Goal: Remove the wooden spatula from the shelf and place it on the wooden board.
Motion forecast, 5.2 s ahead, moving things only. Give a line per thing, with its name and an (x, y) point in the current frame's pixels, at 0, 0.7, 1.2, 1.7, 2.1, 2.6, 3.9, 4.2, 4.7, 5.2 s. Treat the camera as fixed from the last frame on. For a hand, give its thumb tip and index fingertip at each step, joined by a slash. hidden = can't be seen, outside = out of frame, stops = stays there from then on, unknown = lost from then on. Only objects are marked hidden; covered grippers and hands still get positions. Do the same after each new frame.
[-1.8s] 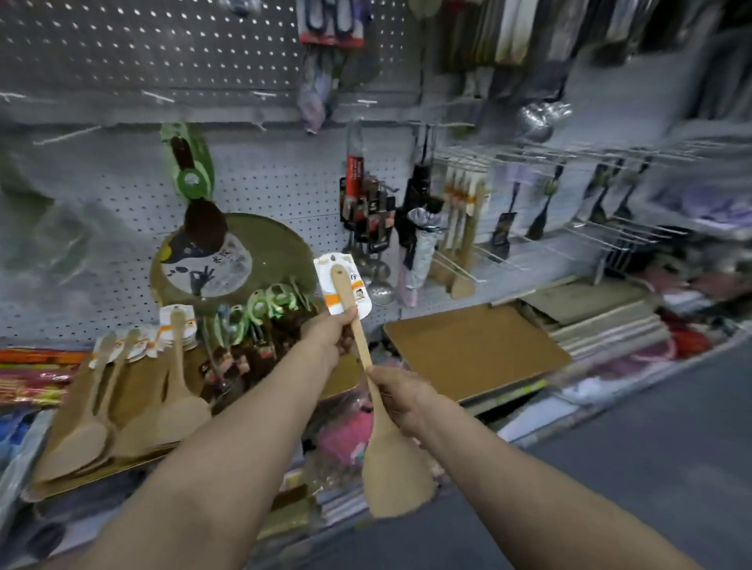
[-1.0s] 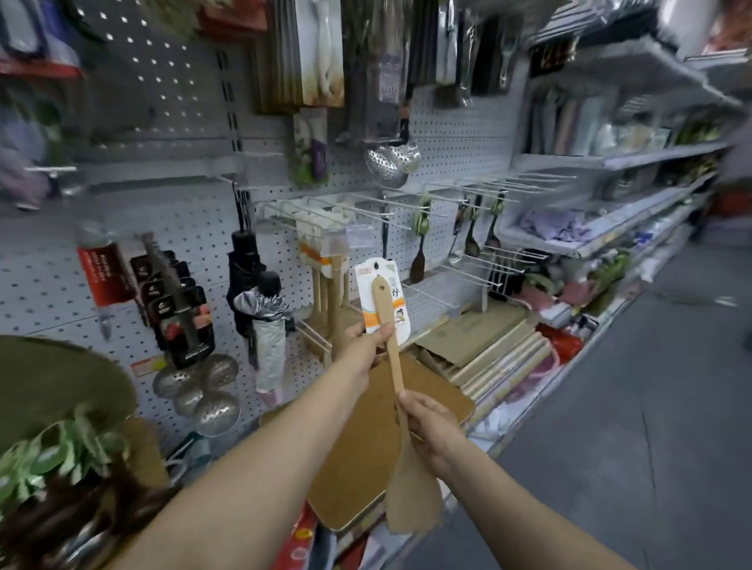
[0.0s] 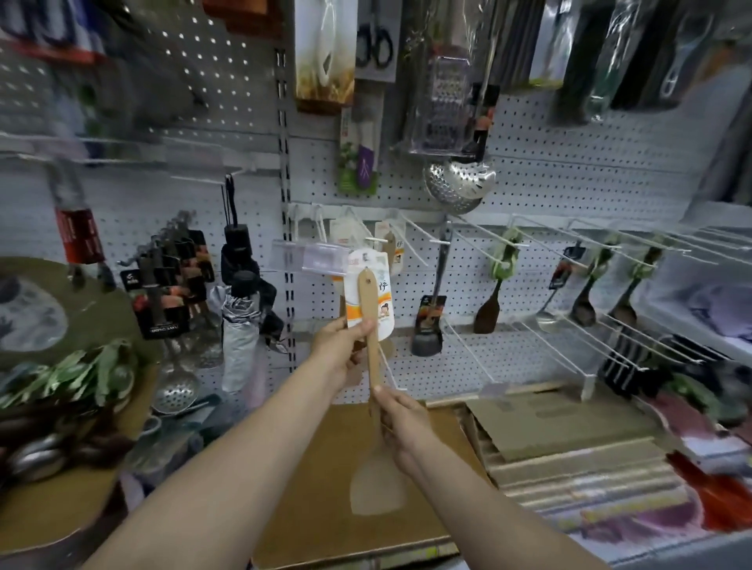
wooden spatula with label card: (375, 397) (336, 382) (318, 366) (316, 346) (323, 338) stops
left hand: (376, 324)/(373, 322) (355, 308)/(353, 308) (347, 296)/(342, 296) (343, 292)/(339, 291) (343, 295)/(340, 294) (309, 345)/(304, 345) outside outside outside outside
right hand: (371, 390)/(372, 390) (340, 368)/(336, 376) (355, 325)/(325, 337) (347, 315)/(328, 315) (348, 309)/(335, 317) (339, 335)/(334, 344) outside outside outside outside

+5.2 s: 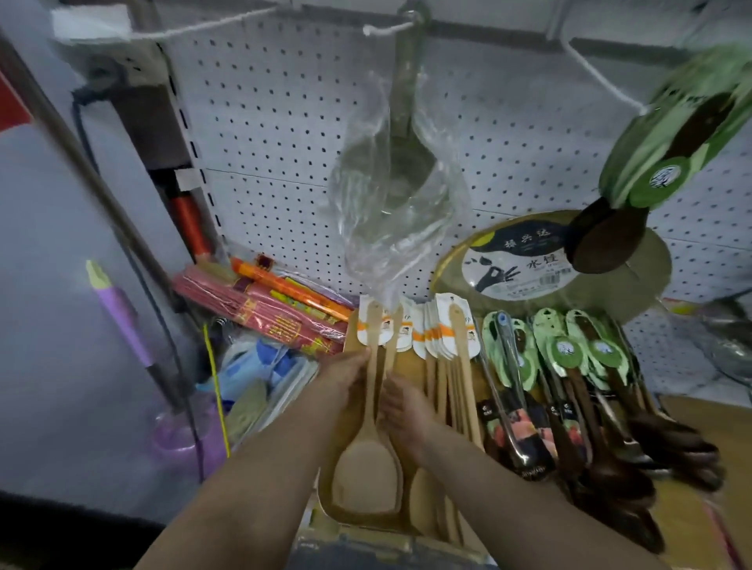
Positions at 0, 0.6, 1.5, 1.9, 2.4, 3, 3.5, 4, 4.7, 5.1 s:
wooden spatula with label card: (370, 409) (357, 410) outside outside outside outside outside outside outside outside
left hand: (375, 352)/(372, 360) (365, 345)/(366, 352) (598, 489)/(599, 501) outside outside outside outside outside outside outside
right hand: (387, 377)/(376, 386) (372, 378)/(358, 388) outside outside outside outside outside outside outside outside

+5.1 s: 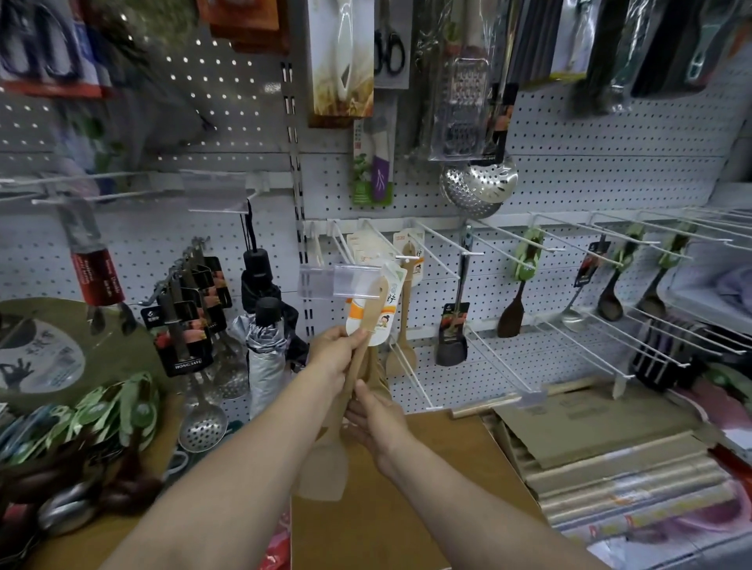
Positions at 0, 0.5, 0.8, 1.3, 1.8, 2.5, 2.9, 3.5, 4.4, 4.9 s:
wooden spatula with label card: (344, 394) (357, 361) (350, 358) stops
left hand: (367, 330)/(364, 332) (365, 330)/(361, 332) (355, 362)/(350, 368) (267, 429)/(269, 427) outside outside outside outside outside (215, 548)/(201, 556)
right hand: (355, 383)/(346, 388) (379, 367)/(373, 374) (381, 379)/(377, 385) (302, 424)/(308, 427) outside outside outside outside outside outside

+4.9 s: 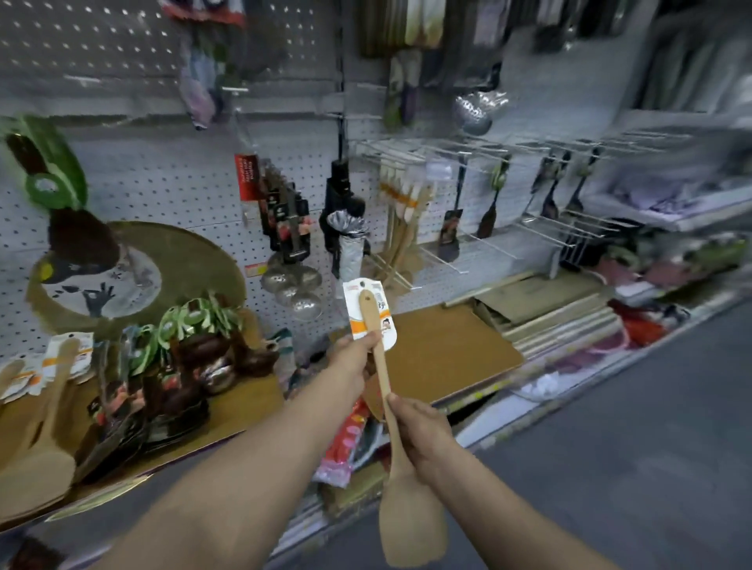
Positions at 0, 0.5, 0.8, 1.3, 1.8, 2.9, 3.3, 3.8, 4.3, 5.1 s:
wooden spatula with label card: (392, 429) (480, 323) (482, 285) (486, 271) (473, 260) (434, 231) (423, 227) stops
left hand: (382, 337)/(378, 339) (483, 249)/(478, 251) (486, 218)/(480, 222) (485, 212)/(480, 213) (467, 209)/(463, 212) (442, 200)/(426, 208) (460, 224)/(455, 233) (394, 294)/(396, 299) (163, 426)/(153, 441) outside
right hand: (382, 399)/(382, 416) (479, 302)/(473, 306) (481, 272)/(476, 273) (483, 265)/(478, 266) (472, 254)/(469, 256) (440, 231)/(438, 232) (466, 229)/(457, 235) (415, 279)/(400, 292) (222, 383)/(215, 395) (41, 381)/(49, 389)

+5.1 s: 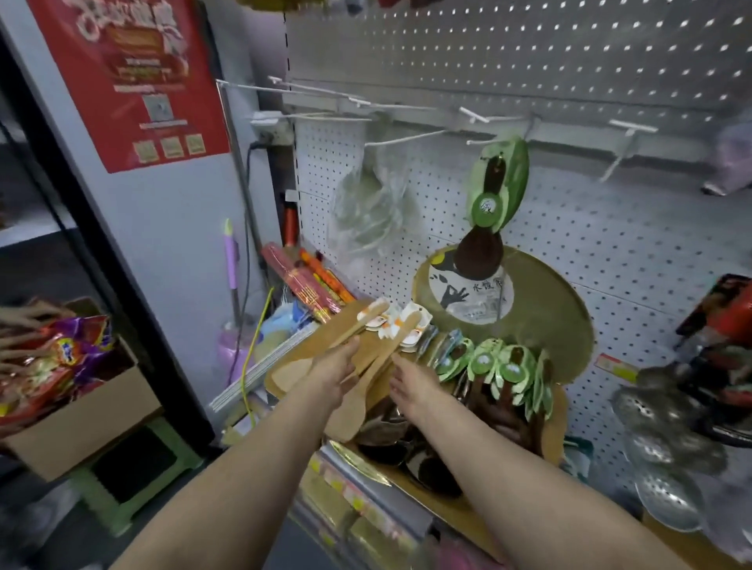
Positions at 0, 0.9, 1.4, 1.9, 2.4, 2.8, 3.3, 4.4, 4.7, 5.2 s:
wooden spatula with label card: (372, 371) (372, 371) (368, 371) (423, 543) outside hidden hidden outside outside outside
left hand: (363, 337)/(354, 347) (380, 314)/(380, 328) (392, 309)/(391, 320) (456, 398)/(452, 404) outside unknown
right hand: (389, 357)/(389, 364) (372, 358)/(374, 367) (362, 350)/(369, 355) (418, 488)/(424, 494) outside unknown

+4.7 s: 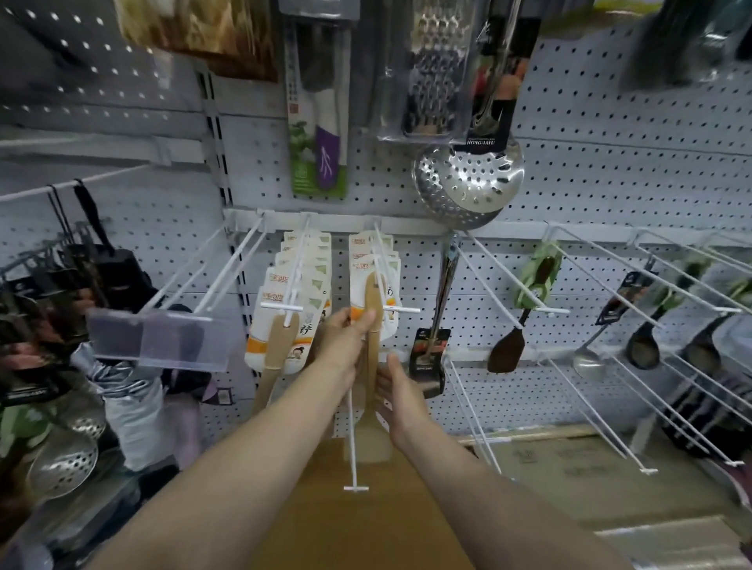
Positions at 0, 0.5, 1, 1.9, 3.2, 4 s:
wooden spatula with label card: (371, 370) (371, 370) (359, 418) hidden hidden hidden
left hand: (374, 315)/(372, 311) (378, 328)/(367, 342) (220, 550)/(225, 545) outside outside outside
right hand: (387, 356)/(367, 369) (392, 367)/(379, 380) (279, 524)/(277, 518) outside outside outside

